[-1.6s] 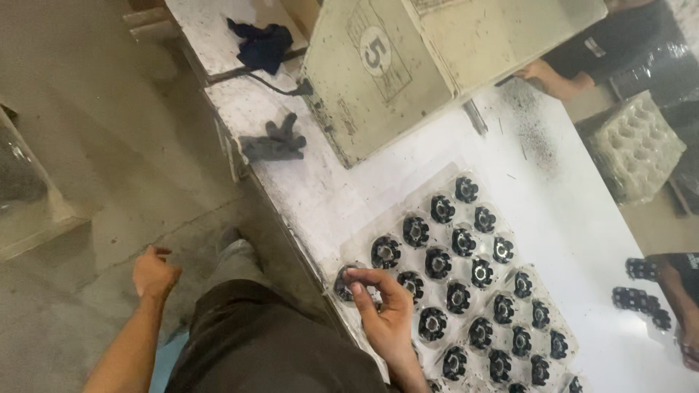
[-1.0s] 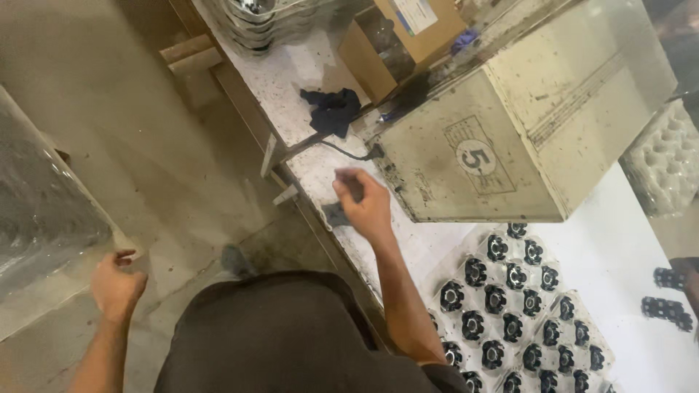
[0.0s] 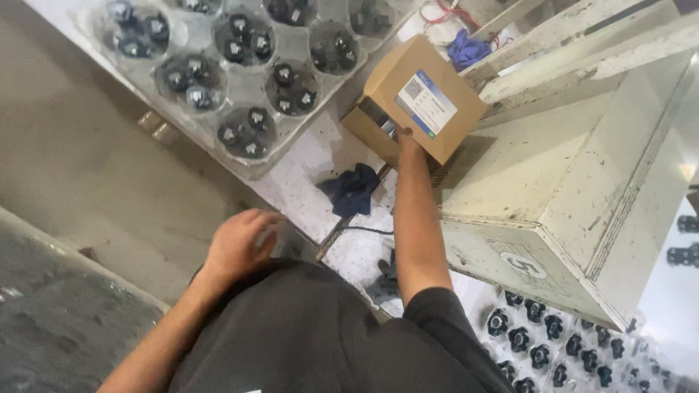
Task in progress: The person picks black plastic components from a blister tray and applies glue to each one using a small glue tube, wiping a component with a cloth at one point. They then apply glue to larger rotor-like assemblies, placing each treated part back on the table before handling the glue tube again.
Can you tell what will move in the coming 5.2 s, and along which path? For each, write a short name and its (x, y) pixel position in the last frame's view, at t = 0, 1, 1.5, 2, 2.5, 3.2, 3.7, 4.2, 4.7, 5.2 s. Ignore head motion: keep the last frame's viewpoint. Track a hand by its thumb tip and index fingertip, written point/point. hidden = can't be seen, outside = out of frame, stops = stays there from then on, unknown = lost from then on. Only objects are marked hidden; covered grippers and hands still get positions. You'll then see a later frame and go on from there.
brown cardboard box with labelled lid: (415, 107) (404, 142) (404, 142) (404, 142) (404, 142) (404, 142) (404, 142) (404, 142) (404, 142) hidden
small clear plastic bag: hidden (333, 199) (334, 207) (360, 210) (380, 221) (400, 187) (399, 196) stops
dark navy cloth: (351, 190) (351, 190) (351, 190) (351, 190) (351, 190) (347, 195) (350, 168) (348, 142) (332, 152) (332, 152)
grey work glove: (384, 282) (384, 282) (384, 282) (384, 282) (384, 282) (384, 282) (388, 274) (386, 234) (355, 179) (355, 179)
small translucent glue nozzle: hidden hidden hidden hidden hidden hidden hidden hidden (327, 217) (314, 224)
left hand: (275, 234)/(282, 218) (336, 196)/(329, 196) (331, 206)/(333, 193) (354, 212)/(363, 193) (370, 225)/(381, 215) (374, 188)/(382, 153) (348, 167)/(345, 154) (344, 159)/(348, 132) (325, 219)/(328, 202) (317, 225)/(316, 220)
right hand: (392, 97)/(403, 95) (332, 221)/(335, 211) (329, 213)/(332, 210) (360, 211)/(363, 201) (380, 227)/(382, 221) (420, 261)/(425, 258) (390, 289)/(395, 289) (396, 255)/(401, 251) (328, 212)/(330, 208) (331, 206)/(340, 197)

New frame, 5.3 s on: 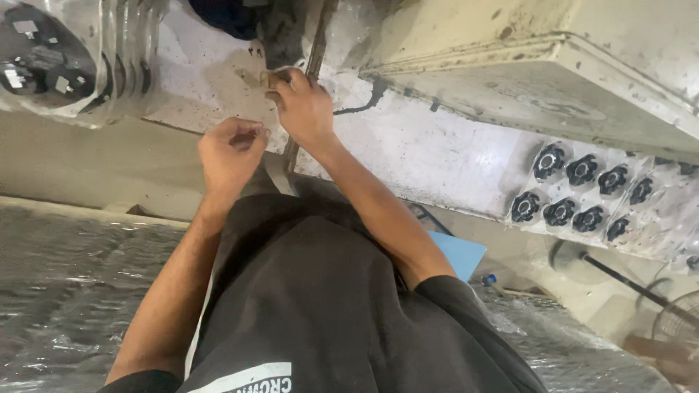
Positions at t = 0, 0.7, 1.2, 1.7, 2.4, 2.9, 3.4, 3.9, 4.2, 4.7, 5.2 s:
small tape-wrapped blade: (271, 79) (372, 140) (375, 173) (375, 165) (366, 166) (366, 163) (364, 164) (365, 165) (373, 169) (399, 108) (399, 108)
small translucent glue nozzle: (260, 131) (329, 157) (361, 165) (361, 162) (363, 159) (363, 158) (362, 158) (363, 159) (362, 157) (271, 131) (209, 135)
left hand: (264, 129)/(260, 124) (338, 153)/(334, 144) (365, 159)/(367, 152) (364, 156)/(363, 154) (364, 157)/(362, 154) (364, 156)/(364, 154) (363, 158)/(364, 154) (367, 156)/(367, 153) (362, 154)/(366, 149) (273, 135)/(271, 126) (209, 141)/(205, 129)
right hand: (258, 85)/(261, 65) (365, 135)/(376, 127) (372, 169)/(381, 166) (372, 165)/(379, 154) (369, 167)/(370, 152) (369, 167)/(370, 152) (367, 167)/(368, 149) (368, 169)/(368, 148) (372, 164)/(376, 149) (326, 89)/(326, 68) unknown

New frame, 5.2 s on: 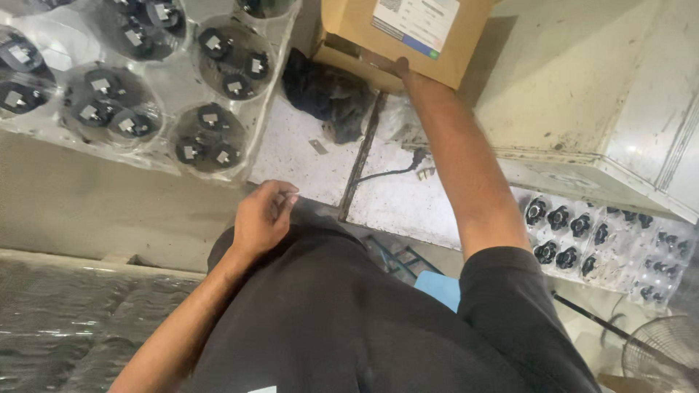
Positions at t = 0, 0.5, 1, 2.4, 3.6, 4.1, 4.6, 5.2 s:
brown cardboard box with labelled lid: (396, 49) (410, 25) (404, 24) (391, 56) hidden hidden hidden hidden
white and blue glue tube: hidden hidden hidden (340, 196) (364, 279) (365, 351) (353, 374) (325, 351)
small translucent glue nozzle: (294, 194) (288, 196) (288, 205) hidden hidden (351, 336) (332, 359) (317, 351)
left hand: (293, 199)/(291, 190) (282, 201)/(280, 193) (281, 210)/(281, 200) (262, 149)/(274, 165) (350, 293)/(341, 278) (339, 333)/(351, 333) (324, 359)/(332, 356) (309, 349)/(318, 347)

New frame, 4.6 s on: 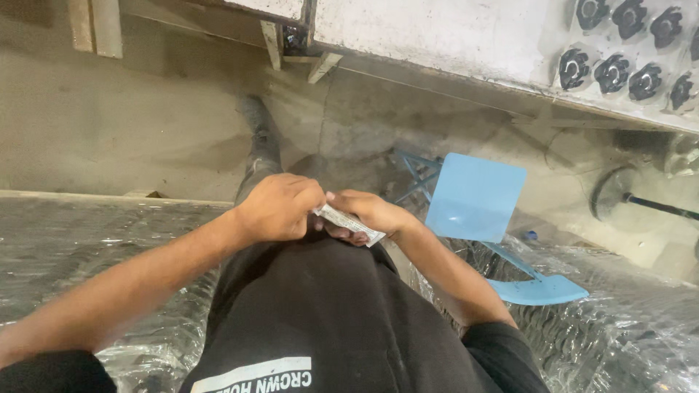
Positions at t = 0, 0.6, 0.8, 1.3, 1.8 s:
white and blue glue tube: (349, 223) (313, 202) (310, 191) (324, 191) (363, 180)
small translucent glue nozzle: (320, 206) (302, 201) (303, 194) (307, 178) hidden
left hand: (311, 208)/(317, 200) (293, 200)/(300, 193) (297, 177)/(296, 177) (309, 184)/(303, 173) (286, 138)/(279, 139)
right hand: (331, 193)/(323, 226) (311, 198)/(316, 205) (314, 205)/(313, 181) (320, 187)/(321, 197) (353, 181)/(361, 171)

